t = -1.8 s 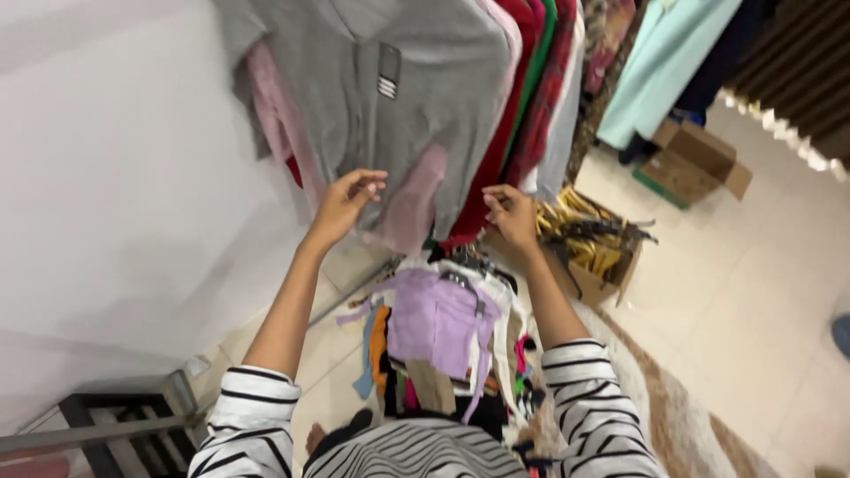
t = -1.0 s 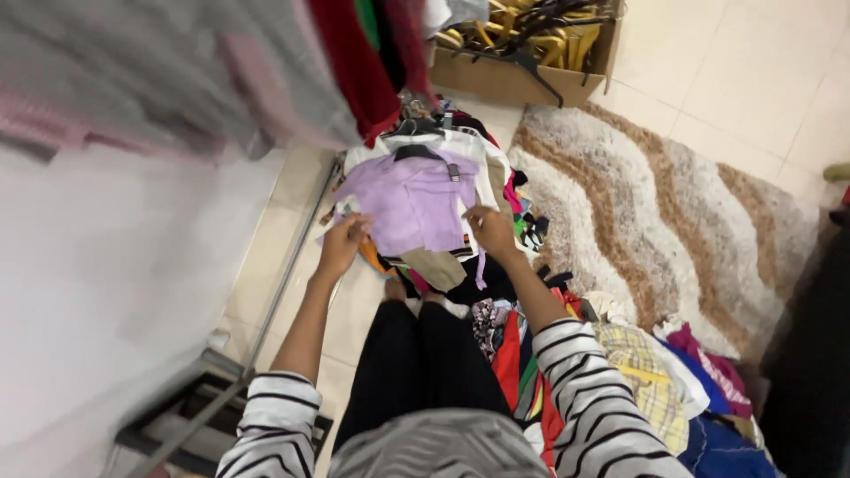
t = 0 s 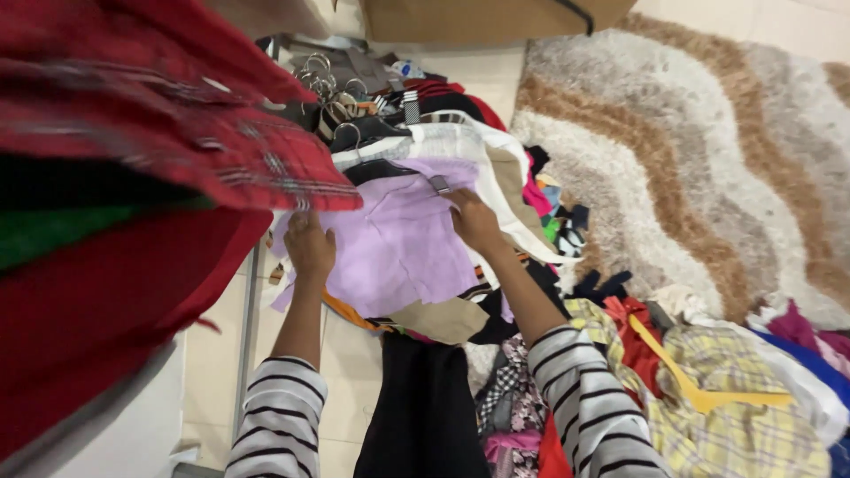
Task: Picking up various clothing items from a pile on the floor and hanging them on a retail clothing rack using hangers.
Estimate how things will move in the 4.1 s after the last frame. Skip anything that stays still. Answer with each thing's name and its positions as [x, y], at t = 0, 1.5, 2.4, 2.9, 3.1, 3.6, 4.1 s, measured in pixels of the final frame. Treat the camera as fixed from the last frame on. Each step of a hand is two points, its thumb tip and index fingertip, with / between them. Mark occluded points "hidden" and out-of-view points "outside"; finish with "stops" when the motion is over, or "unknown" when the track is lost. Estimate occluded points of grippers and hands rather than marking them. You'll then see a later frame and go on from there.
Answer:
lilac top on black hanger: [392, 242] outside hidden hidden hidden hidden hidden
right hand: [452, 210]/[442, 196] outside unknown

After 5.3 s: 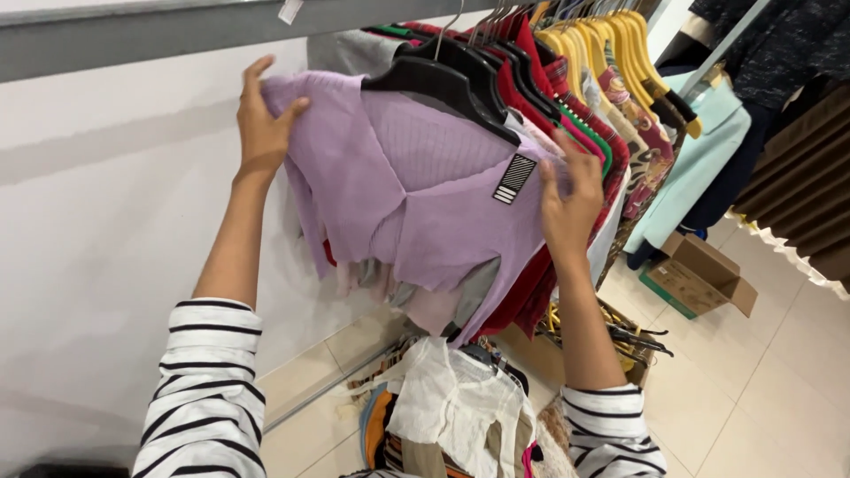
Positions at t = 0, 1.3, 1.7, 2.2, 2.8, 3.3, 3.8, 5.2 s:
sheer white cardigan on black hanger: [458, 401] [458, 401] [458, 401] [458, 401] [465, 405] [442, 413] [459, 413] [540, 421]
left hand: [305, 101]/[272, 58] [336, 397]/[342, 396] [397, 421]/[400, 420] [428, 377]/[432, 381] [425, 362]/[429, 360] [413, 376]/[417, 371] [435, 384]/[433, 376] [560, 337]/[562, 341]
right hand: [542, 159]/[558, 131] [497, 441]/[494, 433] outside/[498, 477] [523, 416]/[519, 409] [506, 390]/[510, 379] [487, 407]/[492, 400] [506, 427]/[510, 419] [599, 408]/[605, 403]

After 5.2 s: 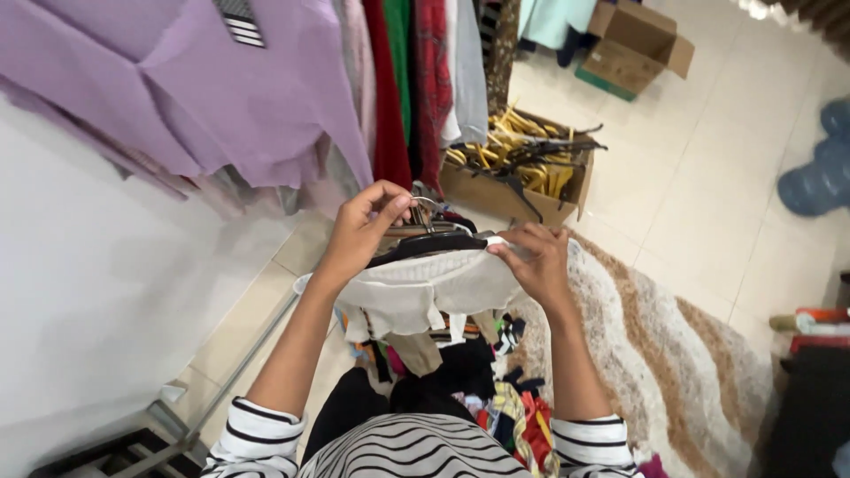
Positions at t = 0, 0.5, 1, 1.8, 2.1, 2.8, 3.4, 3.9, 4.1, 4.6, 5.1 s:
sheer white cardigan on black hanger: [428, 285] [361, 265] [245, 247] [53, 117] [47, 73] [72, 85] [124, 77] [145, 77] [150, 83] stops
left hand: [407, 197]/[414, 200] [287, 189]/[279, 146] [53, 210]/[57, 188] outside outside outside [32, 171]/[23, 167] [135, 248]/[131, 241] [178, 258]/[183, 247] [287, 241]/[299, 236] [360, 259]/[369, 258]
right hand: [487, 249]/[493, 241] [428, 209]/[438, 201] [336, 165]/[347, 157] outside outside outside [311, 108]/[326, 103] [354, 208]/[367, 202] [376, 230]/[381, 221] [437, 252]/[439, 246] [465, 268]/[462, 263]

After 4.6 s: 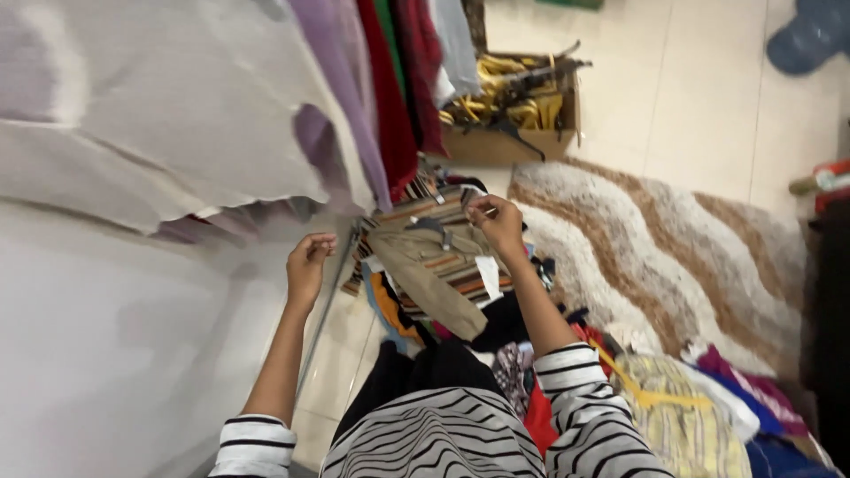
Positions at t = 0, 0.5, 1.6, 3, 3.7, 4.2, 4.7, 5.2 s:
tan cropped cardigan on black hanger: [422, 259] [422, 259] [429, 254] [504, 176] [435, 199] [380, 203] [322, 234] [199, 221]
left hand: [324, 243]/[334, 235] [391, 242]/[399, 239] [393, 232]/[395, 228] [451, 175]/[452, 160] [347, 204]/[338, 185] [217, 250]/[213, 235] [193, 291]/[165, 266] outside
right hand: [471, 211]/[471, 204] [493, 221]/[488, 217] [462, 242]/[461, 235] [578, 170]/[576, 138] [567, 183]/[540, 110] [489, 117]/[480, 96] [384, 161]/[366, 150] [202, 135]/[165, 110]

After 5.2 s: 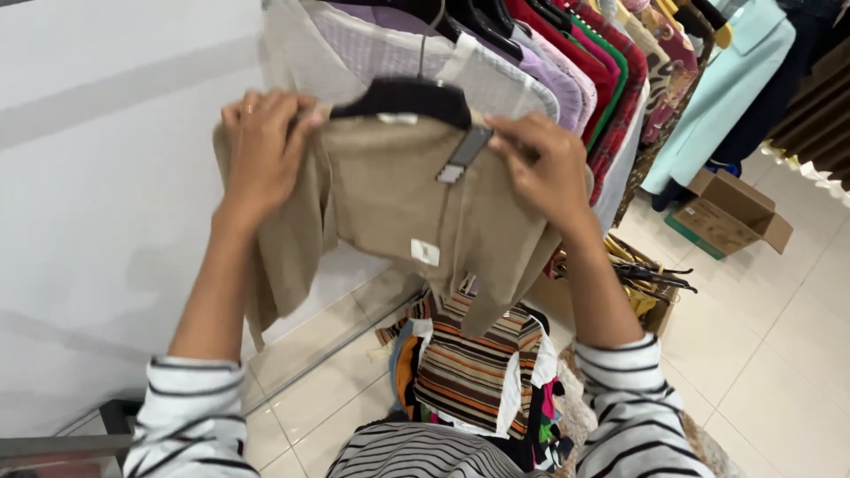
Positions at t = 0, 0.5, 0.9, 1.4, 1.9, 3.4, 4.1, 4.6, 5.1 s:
tan cropped cardigan on black hanger: [398, 193] [390, 114] [393, 123] [392, 116] [402, 112] [401, 278] stops
brown and orange striped turtleneck on hanger: [467, 365] [467, 365] [467, 365] [467, 365] [467, 365] [467, 365] [468, 352] [473, 352] [487, 350]
left hand: [323, 115]/[317, 111] outside/[286, 15] [303, 17]/[303, 32] [284, 30]/outside [290, 68]/[263, 10] [479, 306]/[483, 302] [465, 297]/[469, 282] [455, 294]/[464, 286] [479, 304]/[487, 298]
right hand: [488, 144]/[487, 125] [473, 40]/[473, 21] [449, 58]/[448, 43] [502, 101]/[516, 85] [505, 172]/[516, 172] [530, 352]/[528, 344] [528, 331]/[528, 323] [526, 326]/[530, 316] [539, 334]/[542, 329]

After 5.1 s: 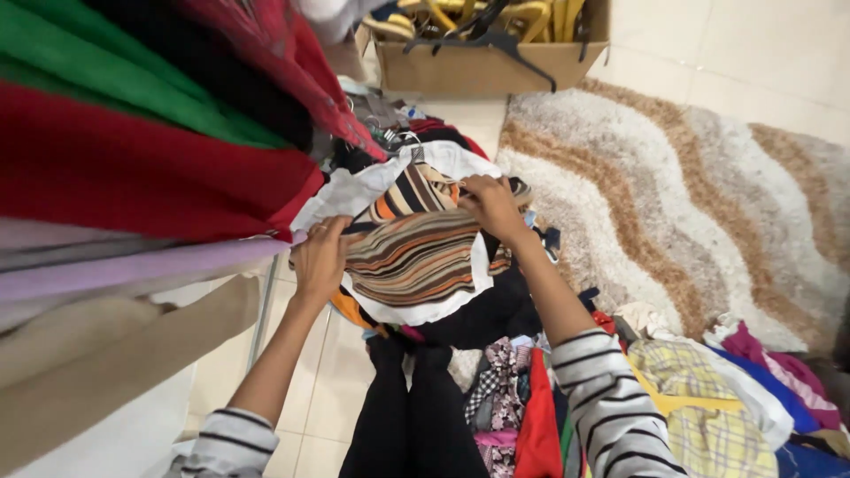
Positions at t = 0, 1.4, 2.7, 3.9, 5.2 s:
brown and orange striped turtleneck on hanger: [412, 246] outside hidden hidden hidden

